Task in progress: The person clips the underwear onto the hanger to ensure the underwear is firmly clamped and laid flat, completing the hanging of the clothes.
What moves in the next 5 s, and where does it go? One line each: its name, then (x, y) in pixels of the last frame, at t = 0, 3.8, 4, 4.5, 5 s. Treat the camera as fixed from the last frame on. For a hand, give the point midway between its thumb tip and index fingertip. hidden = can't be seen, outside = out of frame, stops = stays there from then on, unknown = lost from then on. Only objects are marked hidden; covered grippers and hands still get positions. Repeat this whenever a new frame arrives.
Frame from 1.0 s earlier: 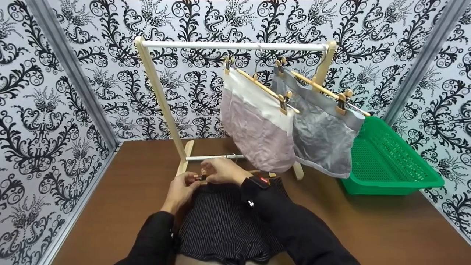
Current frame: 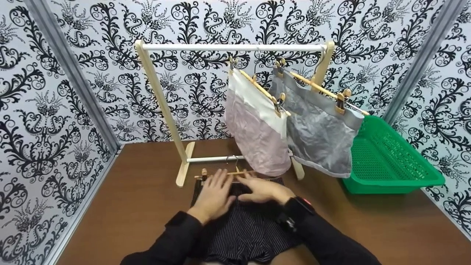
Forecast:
right hand: (239, 188) (276, 189) stops

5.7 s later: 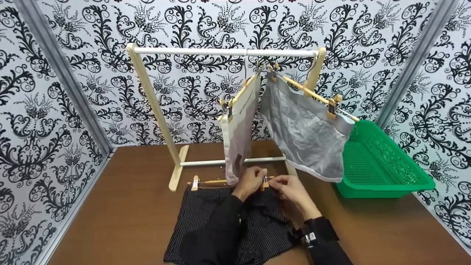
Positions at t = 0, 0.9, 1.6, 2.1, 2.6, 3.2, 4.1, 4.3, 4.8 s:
black pinstriped underwear: (243, 225) (241, 223) (236, 223) (236, 223) (235, 225) (219, 224) (202, 230) (202, 229) (207, 222)
wooden clip hanger: (224, 181) (223, 182) (228, 182) (229, 183) (226, 184) (210, 181) (200, 191) (200, 191) (205, 174)
left hand: (267, 174) (254, 182) (229, 186) (224, 187) (221, 187) (200, 180) (185, 183) (189, 183) (197, 168)
right hand: (271, 185) (274, 182) (264, 190) (262, 195) (262, 189) (243, 190) (217, 206) (216, 207) (220, 191)

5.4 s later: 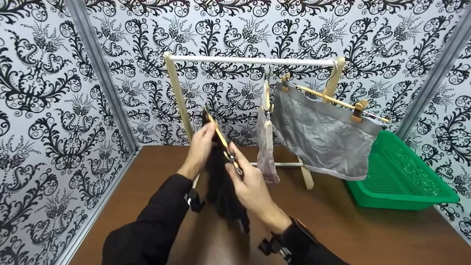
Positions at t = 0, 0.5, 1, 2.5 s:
black pinstriped underwear: (222, 184) (219, 173) (201, 154) (204, 160)
wooden clip hanger: (220, 135) (207, 112) (198, 96) (195, 94)
left hand: (219, 126) (207, 102) (196, 88) (196, 95)
right hand: (230, 156) (211, 131) (200, 116) (194, 115)

